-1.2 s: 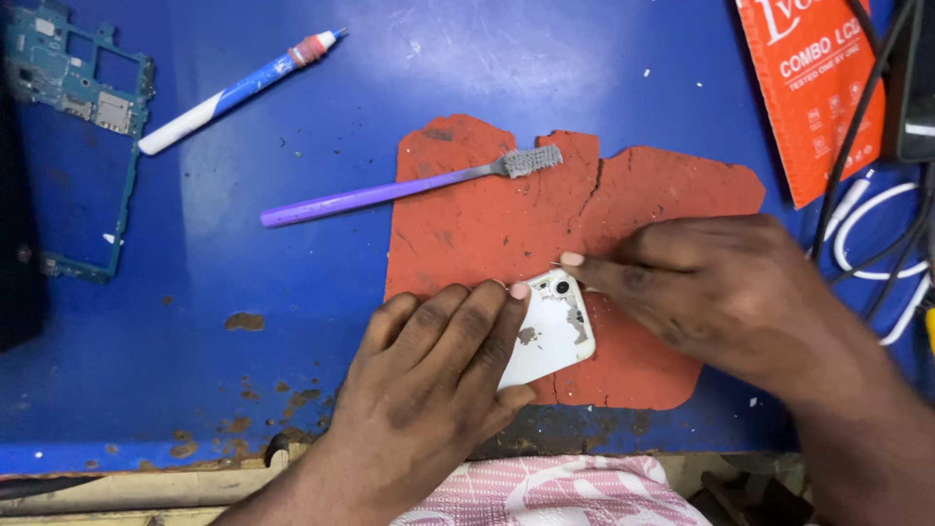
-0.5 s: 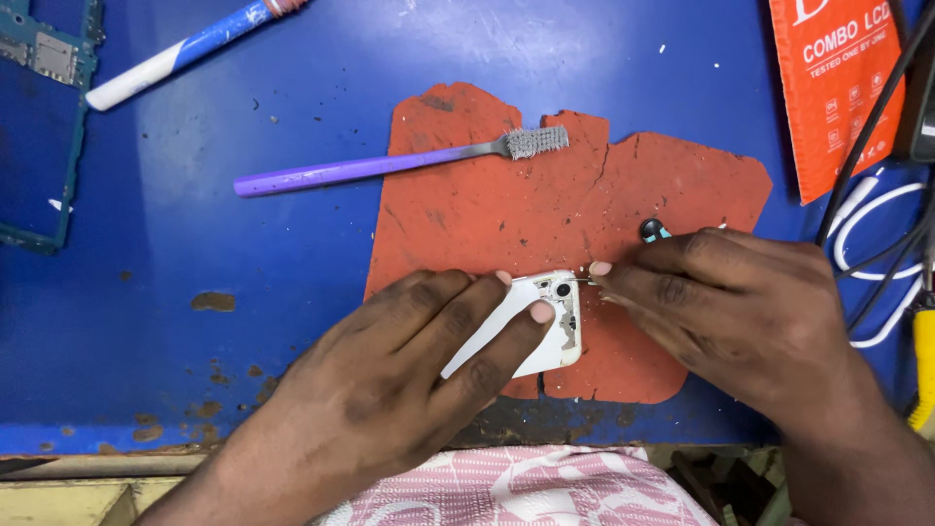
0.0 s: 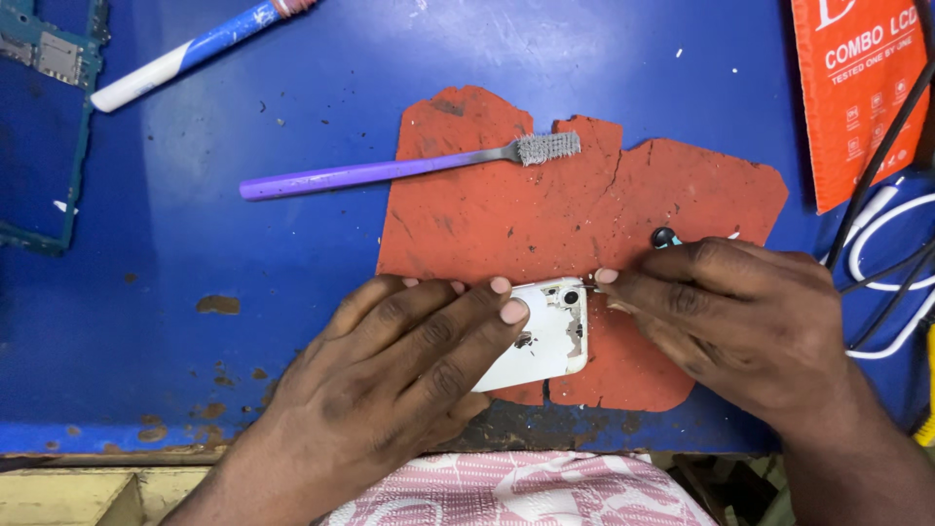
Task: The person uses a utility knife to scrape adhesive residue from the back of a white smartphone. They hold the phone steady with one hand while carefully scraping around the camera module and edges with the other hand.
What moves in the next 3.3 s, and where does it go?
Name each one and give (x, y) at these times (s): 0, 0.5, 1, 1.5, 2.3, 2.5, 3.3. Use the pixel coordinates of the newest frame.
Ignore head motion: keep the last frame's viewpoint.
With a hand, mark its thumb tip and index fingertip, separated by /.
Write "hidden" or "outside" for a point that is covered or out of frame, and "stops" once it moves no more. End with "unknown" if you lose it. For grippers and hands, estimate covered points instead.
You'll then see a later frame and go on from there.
white smartphone: (514, 338) (512, 339) (512, 340) (511, 339) (509, 330) (508, 325) (493, 286)
gold precision screwdriver: (595, 286) (588, 288) hidden hidden (676, 314) (655, 321) (649, 324)
teal utility knife: (669, 241) (669, 241) (669, 241) (669, 241) (669, 241) (669, 241) (692, 260)
left hand: (486, 404)/(510, 307) (482, 406)/(508, 304) (482, 406)/(511, 299) (481, 408)/(510, 295) (481, 398)/(504, 289) (487, 392)/(500, 279) (510, 340)/(488, 255)
right hand: (618, 303)/(615, 277) (607, 304)/(601, 280) (626, 307)/(597, 279) (624, 315)/(588, 283) (684, 324)/(688, 292) (674, 317)/(675, 302) (698, 282)/(728, 248)

